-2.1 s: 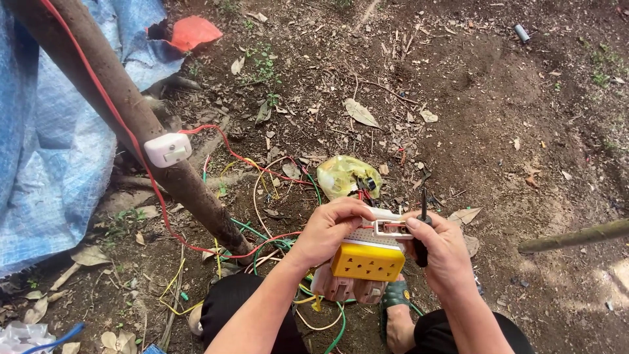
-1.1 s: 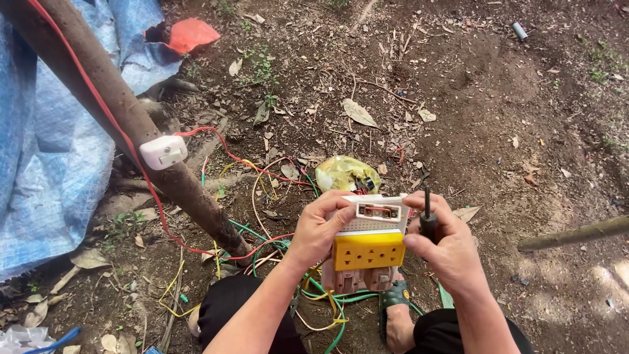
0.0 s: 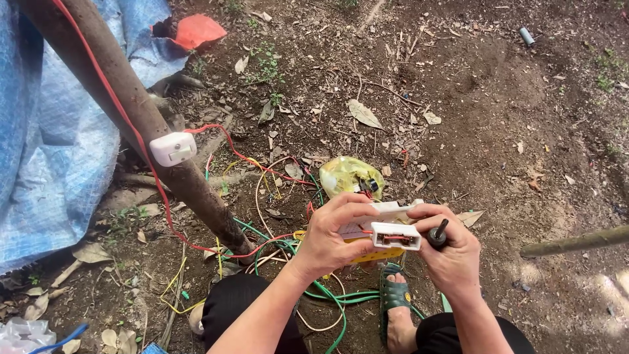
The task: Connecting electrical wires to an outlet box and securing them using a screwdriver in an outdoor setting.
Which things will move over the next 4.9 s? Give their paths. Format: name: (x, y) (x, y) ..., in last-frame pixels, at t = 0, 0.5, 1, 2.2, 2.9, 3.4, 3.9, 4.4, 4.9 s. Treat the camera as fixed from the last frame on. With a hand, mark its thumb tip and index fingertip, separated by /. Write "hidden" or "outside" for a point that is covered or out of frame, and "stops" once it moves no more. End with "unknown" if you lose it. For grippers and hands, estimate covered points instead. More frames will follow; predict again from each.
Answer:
small white fuse holder: (395, 237) (391, 232) (387, 227) (379, 231) (378, 232) (378, 226) (375, 222) (351, 199) (354, 197)
left hand: (376, 241)/(377, 212) (373, 230)/(375, 211) (368, 225)/(371, 204) (372, 227)/(377, 212) (372, 234)/(379, 214) (367, 225)/(375, 208) (369, 224)/(373, 207) (354, 212)/(355, 192) (356, 210)/(357, 193)
right hand: (407, 236)/(412, 233) (405, 238)/(407, 226) (411, 240)/(407, 219) (398, 242)/(395, 220) (397, 244)/(395, 225) (405, 237)/(398, 217) (414, 225)/(410, 206) (410, 224)/(408, 203) (401, 227)/(396, 214)

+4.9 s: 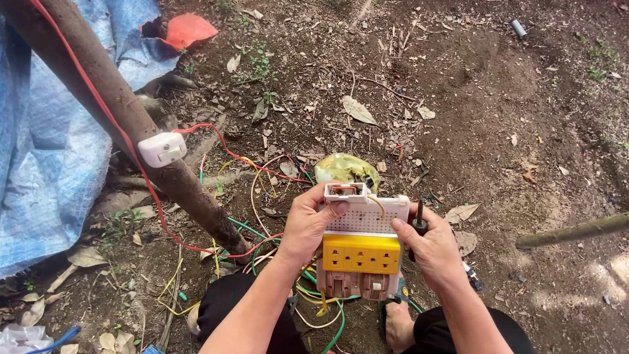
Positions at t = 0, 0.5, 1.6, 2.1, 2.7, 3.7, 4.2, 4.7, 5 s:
white switchboard with yellow outlet: (362, 250) (370, 257) (382, 258) (384, 254) (383, 254) (377, 255) (378, 255) (396, 252) (395, 256)
black-handled screwdriver: (419, 225) (427, 226) (439, 222) (444, 220) (444, 221) (436, 222) (442, 224) (460, 217) (459, 219)
small white fuse holder: (346, 193) (358, 201) (376, 195) (385, 191) (386, 193) (379, 191) (383, 193) (409, 180) (404, 187)
left hand: (348, 205)/(350, 188) (356, 211)/(345, 171) (367, 227)/(355, 185) (362, 219)/(361, 201) (356, 209)/(362, 201) (360, 216)/(358, 201) (363, 216)/(358, 206) (365, 218)/(377, 206) (364, 223)/(376, 209)
right hand: (394, 221)/(389, 208) (403, 219)/(400, 213) (406, 217)/(411, 206) (413, 214)/(415, 204) (414, 215)/(419, 205) (406, 215)/(410, 206) (410, 218)/(416, 208) (429, 207)/(430, 202) (427, 211)/(429, 207)

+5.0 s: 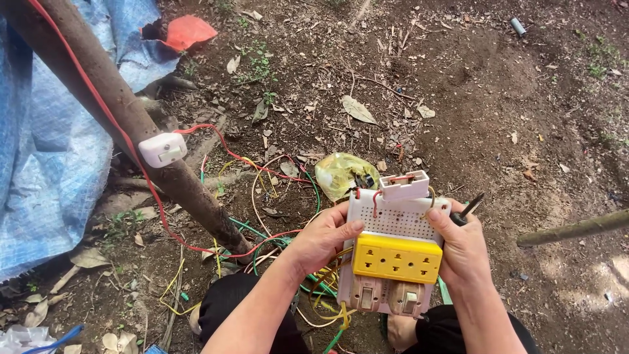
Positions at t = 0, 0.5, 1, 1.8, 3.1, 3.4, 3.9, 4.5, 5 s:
white switchboard with yellow outlet: (395, 254) (385, 255) (367, 235) (371, 241) (371, 241) (379, 249) (383, 256) (377, 252) (377, 251)
black-handled screwdriver: (459, 216) (446, 216) (444, 211) (459, 218) (451, 220) (443, 217) (446, 216) (438, 216) (435, 215)
small white fuse holder: (404, 186) (384, 191) (358, 174) (376, 187) (368, 192) (381, 200) (387, 193) (378, 188) (378, 186)
left hand: (365, 222)/(376, 208) (367, 219)/(373, 211) (349, 197)/(353, 195) (354, 209)/(360, 204) (351, 210)/(356, 205) (359, 216)/(365, 211) (372, 213)/(374, 215) (362, 205)/(369, 210) (361, 207)/(365, 210)
right hand: (427, 209)/(429, 205) (410, 213)/(417, 209) (416, 205)/(426, 185) (427, 209)/(425, 193) (426, 217)/(425, 187) (419, 217)/(419, 187) (413, 203)/(416, 203) (418, 208)/(413, 195) (406, 204)/(409, 206)

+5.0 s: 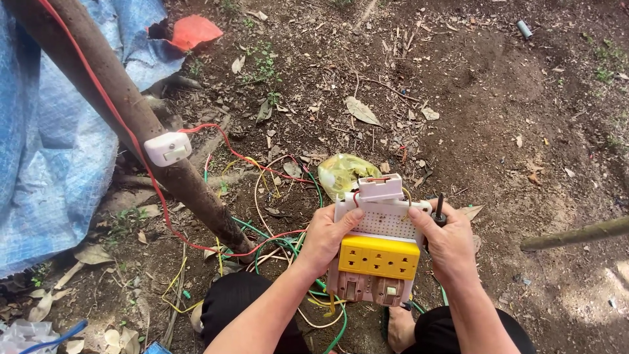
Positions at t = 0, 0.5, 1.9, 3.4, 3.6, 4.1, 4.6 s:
white switchboard with yellow outlet: (378, 253) (368, 236) (337, 199) (330, 193) (336, 198) (342, 204) (344, 206)
black-handled screwdriver: (437, 218) (450, 205) (434, 204) (421, 213) (428, 207) (434, 210) (452, 195)
small white fuse holder: (380, 188) (360, 174) (295, 145) (283, 142) (304, 149) (326, 157) (322, 155)
left hand: (364, 209)/(367, 212) (349, 196)/(355, 195) (297, 173)/(303, 185) (288, 175)/(301, 170) (301, 180)/(308, 171) (316, 185)/(321, 175) (315, 182)/(321, 174)
right hand: (408, 206)/(411, 208) (427, 200)/(436, 184) (425, 220)/(424, 195) (405, 225)/(404, 211) (418, 220)/(415, 203) (427, 221)/(418, 204) (450, 206)/(445, 183)

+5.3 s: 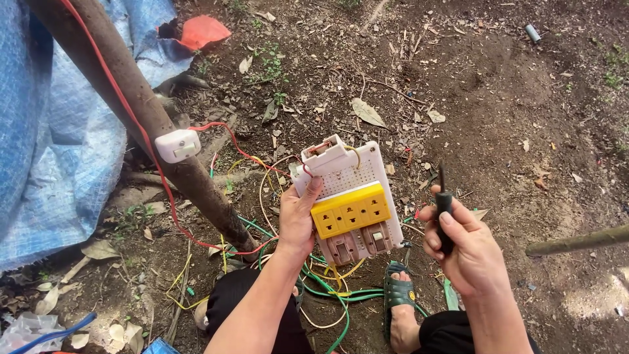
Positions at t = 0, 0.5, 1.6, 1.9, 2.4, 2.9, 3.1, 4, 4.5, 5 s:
white switchboard with yellow outlet: (350, 206) (349, 201) (342, 191) (341, 191) (344, 194) (350, 199) (351, 201) (370, 231) (349, 200) (348, 197)
black-handled screwdriver: (443, 206) (427, 209) (438, 206) (435, 206) (423, 201) (439, 206) (467, 201) (458, 213) (422, 214) (406, 223)
small white fuse holder: (323, 153) (329, 154) (298, 145) (299, 143) (316, 143) (332, 150) (343, 154) (367, 171) (332, 148) (327, 144)
left hand: (318, 183)/(325, 170) (320, 181)/(326, 172) (299, 171)/(317, 183) (300, 169)/(308, 187) (310, 174)/(318, 170) (321, 179)/(325, 170) (326, 182)/(331, 176) (348, 193)/(355, 192) (318, 176)/(325, 170) (315, 173)/(322, 167)
right hand: (441, 216)/(433, 191) (430, 227)/(429, 200) (447, 213)/(444, 196) (443, 215)/(441, 200) (431, 222)/(432, 200) (446, 219)/(445, 197) (472, 207)/(462, 188) (433, 210)/(425, 197) (412, 232)/(416, 201) (404, 242)/(406, 213)

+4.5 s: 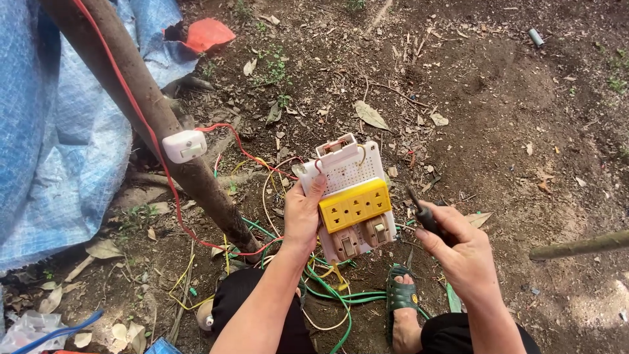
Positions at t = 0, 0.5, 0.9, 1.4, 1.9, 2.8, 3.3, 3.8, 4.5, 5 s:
white switchboard with yellow outlet: (353, 202) (352, 198) (350, 198) (351, 198) (363, 214) (362, 214) (363, 215) (362, 215) (369, 229) (370, 240)
black-handled screwdriver: (426, 216) (409, 225) (452, 202) (451, 198) (452, 203) (435, 215) (419, 216) (436, 207) (458, 213) (427, 212)
small white fuse holder: (336, 149) (331, 146) (322, 146) (333, 151) (356, 164) (356, 162) (357, 163) (356, 165) (374, 179) (383, 196)
left hand: (322, 178)/(328, 172) (319, 175)/(326, 169) (316, 176)/(322, 166) (318, 180)/(326, 173) (334, 185)/(345, 181) (330, 182)/(343, 185) (331, 181)/(344, 186) (327, 181)/(343, 188) (344, 188)/(356, 197) (354, 190)/(362, 204)
right hand: (416, 235)/(419, 203) (408, 244)/(409, 215) (454, 212)/(448, 192) (455, 212)/(451, 189) (450, 218)/(453, 193) (439, 225)/(439, 206) (421, 232)/(421, 210) (443, 224)/(444, 199) (428, 212)/(430, 193) (402, 210)/(406, 201)

